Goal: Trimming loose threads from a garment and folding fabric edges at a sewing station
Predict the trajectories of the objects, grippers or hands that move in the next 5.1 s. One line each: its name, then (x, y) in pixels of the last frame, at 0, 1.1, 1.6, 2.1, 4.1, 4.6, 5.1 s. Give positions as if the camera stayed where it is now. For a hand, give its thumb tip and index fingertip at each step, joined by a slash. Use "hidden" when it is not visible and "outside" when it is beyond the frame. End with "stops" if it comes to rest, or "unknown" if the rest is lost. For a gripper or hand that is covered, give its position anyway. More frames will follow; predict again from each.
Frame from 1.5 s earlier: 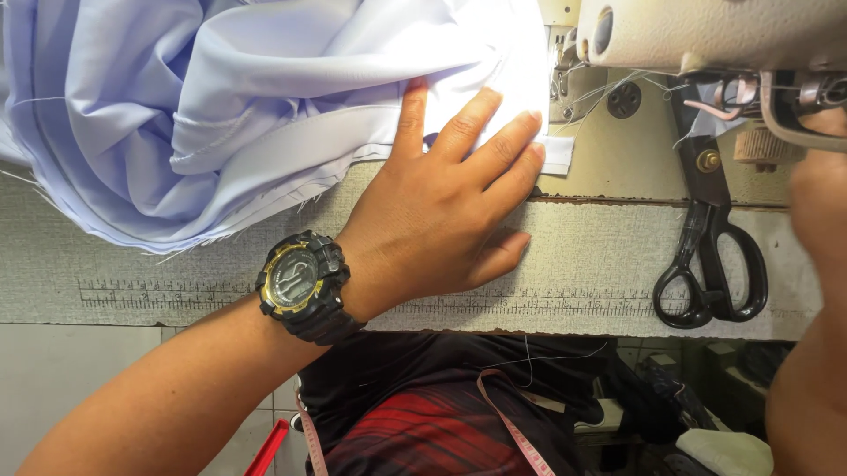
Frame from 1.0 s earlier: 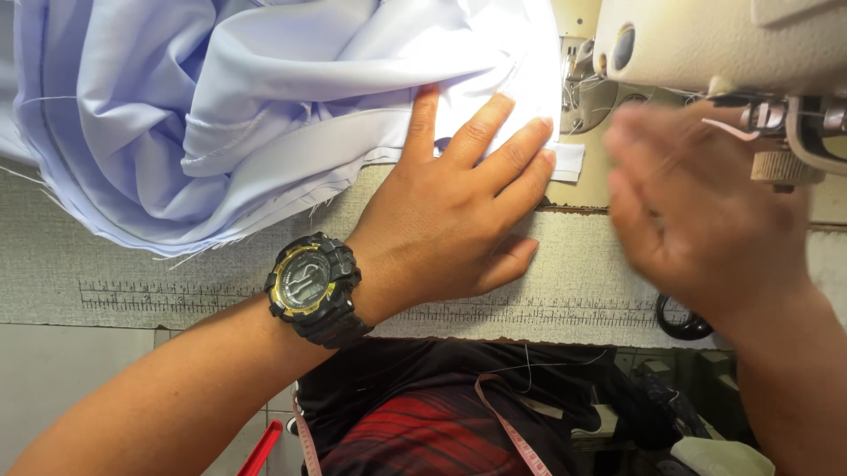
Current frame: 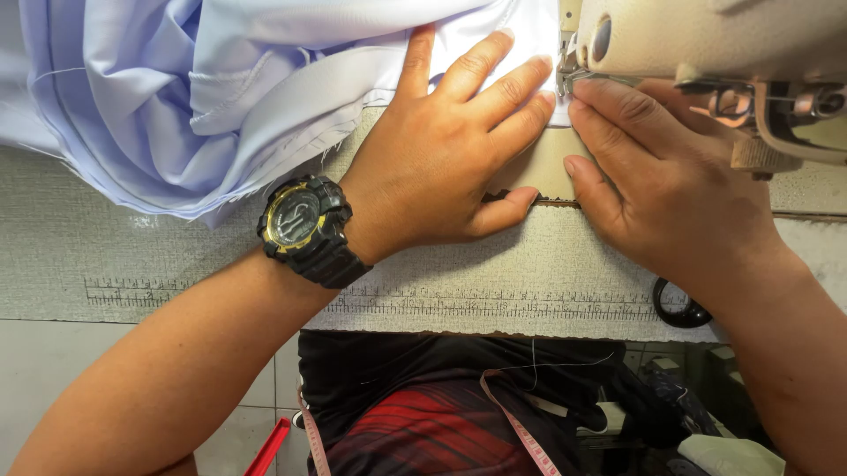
light lavender garment: (265, 79) (265, 64) (269, 67) (268, 73) (249, 58) (239, 51) (231, 58)
left hand: (533, 195)/(547, 101) (527, 198)/(544, 101) (535, 196)/(546, 98) (534, 199)/(543, 101) (529, 193)/(534, 105) stops
right hand: (574, 142)/(571, 104) (585, 144)/(578, 104) (586, 141)/(580, 102) (588, 141)/(580, 99) (658, 93)/(624, 68) (639, 97)/(662, 90) (757, 12)/outside

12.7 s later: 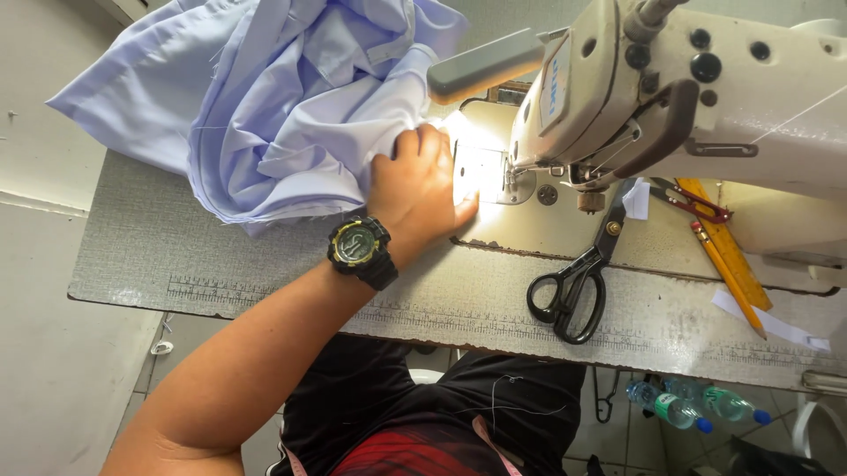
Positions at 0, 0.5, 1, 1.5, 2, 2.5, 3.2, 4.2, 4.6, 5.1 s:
light lavender garment: (278, 106) (265, 96) (216, 87) (220, 179) (196, 219) (190, 248) (192, 247) (180, 257) (204, 254) (206, 257)
large black tailor's scissors: (588, 262) (588, 262) (588, 262) (620, 275) (580, 387) (475, 396) (476, 388) (607, 347) (497, 452) (491, 449)
left hand: (477, 189)/(436, 135) (455, 176)/(409, 118) (391, 167)/(349, 124) (404, 324)/(406, 295) (357, 338)/(359, 313) (355, 337)/(361, 323) (357, 336)/(361, 320) (359, 372)/(353, 375) (391, 391)/(384, 392) (386, 391)/(383, 390)

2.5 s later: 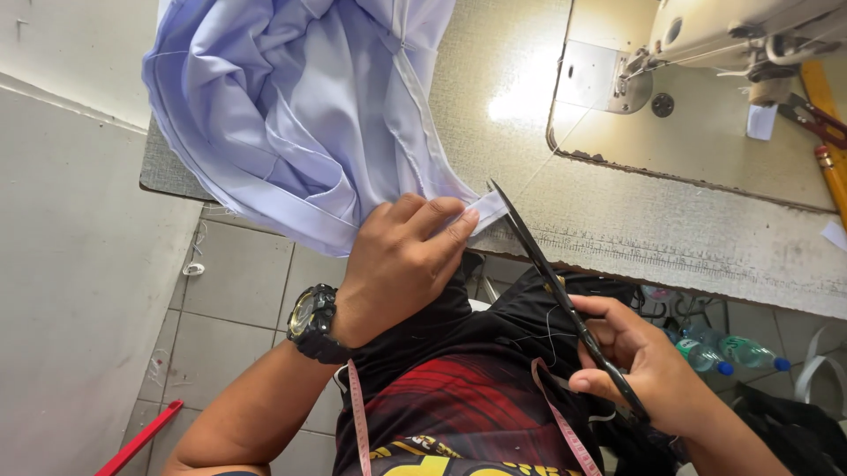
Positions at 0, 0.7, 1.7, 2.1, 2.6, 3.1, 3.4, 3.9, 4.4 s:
light lavender garment: (298, 119) (297, 120) (317, 111) (334, 115) (332, 121) (335, 117) (338, 115) (341, 121) (337, 125)
large black tailor's scissors: (569, 307) (570, 299) (726, 263) (602, 358) (596, 355) (608, 365) (608, 368) (606, 365) (758, 246)
left hand: (465, 233)/(476, 217) (467, 233)/(476, 215) (491, 260)/(483, 264) (513, 286)/(504, 287) (506, 286)/(502, 286) (515, 282)/(509, 284) (516, 285)/(510, 291) (520, 293)/(513, 301) (508, 301)/(505, 304)
right hand: (572, 381)/(567, 306) (574, 366)/(565, 299) (691, 306)/(727, 236) (591, 433)/(599, 335) (586, 427)/(590, 333) (594, 435)/(597, 338) (594, 442)/(593, 340) (583, 435)/(592, 337) (695, 288)/(742, 238)

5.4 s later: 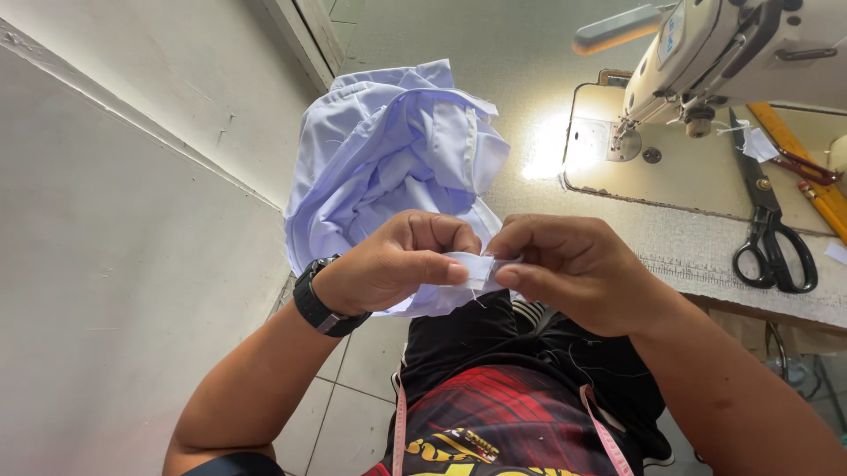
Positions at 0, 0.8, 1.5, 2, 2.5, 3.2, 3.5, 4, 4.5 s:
light lavender garment: (390, 178) (402, 178) (412, 179) (421, 180) (420, 181) (429, 180) stops
left hand: (464, 274)/(458, 273) (495, 229)/(494, 229) (535, 240)/(504, 256) (532, 257)/(504, 250) (542, 248)/(530, 249) (549, 238)/(556, 251) (562, 250)/(563, 256) (548, 245)/(543, 255) (554, 245)/(560, 262)
right hand: (503, 277)/(491, 265) (514, 246)/(517, 247) (540, 256)/(539, 265) (554, 249)/(545, 247) (560, 250)/(542, 254) (565, 255)/(555, 253) (555, 253)/(563, 256) (570, 260)/(567, 256) (573, 251)/(569, 251)

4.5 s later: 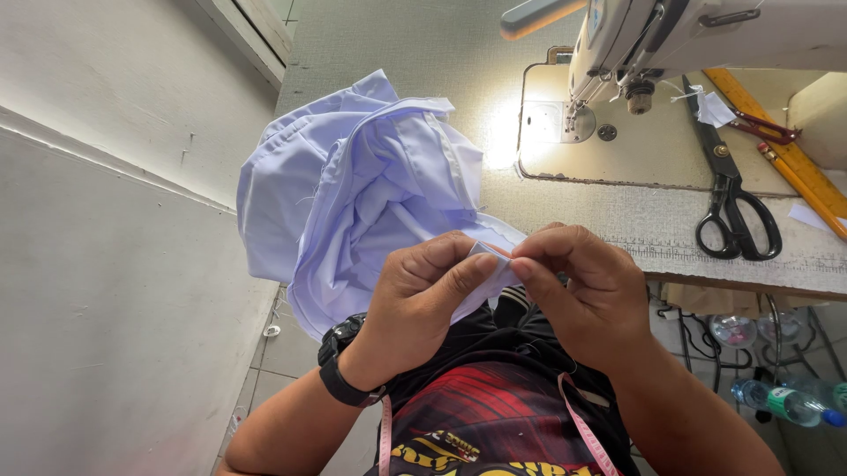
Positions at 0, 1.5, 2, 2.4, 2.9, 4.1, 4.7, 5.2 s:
light lavender garment: (360, 201) (380, 196) (415, 109) (400, 158) (377, 165) (373, 177) stops
yellow pencil: (803, 192) (803, 192) (800, 168) (789, 154) (543, 241) (525, 256) (540, 248) (656, 205)
left hand: (494, 256)/(504, 273) (497, 226)/(511, 236) outside (455, 176)/(447, 205) (474, 189)/(486, 190) (500, 233)/(510, 232) (499, 225)/(500, 232) (486, 220)/(486, 231)
right hand: (519, 257)/(516, 258) (521, 224)/(518, 220) (826, 173)/(817, 172) (808, 175)/(792, 163) (550, 288)/(558, 262) (524, 294)/(517, 275) (543, 296)/(531, 275) (789, 200)/(792, 249)

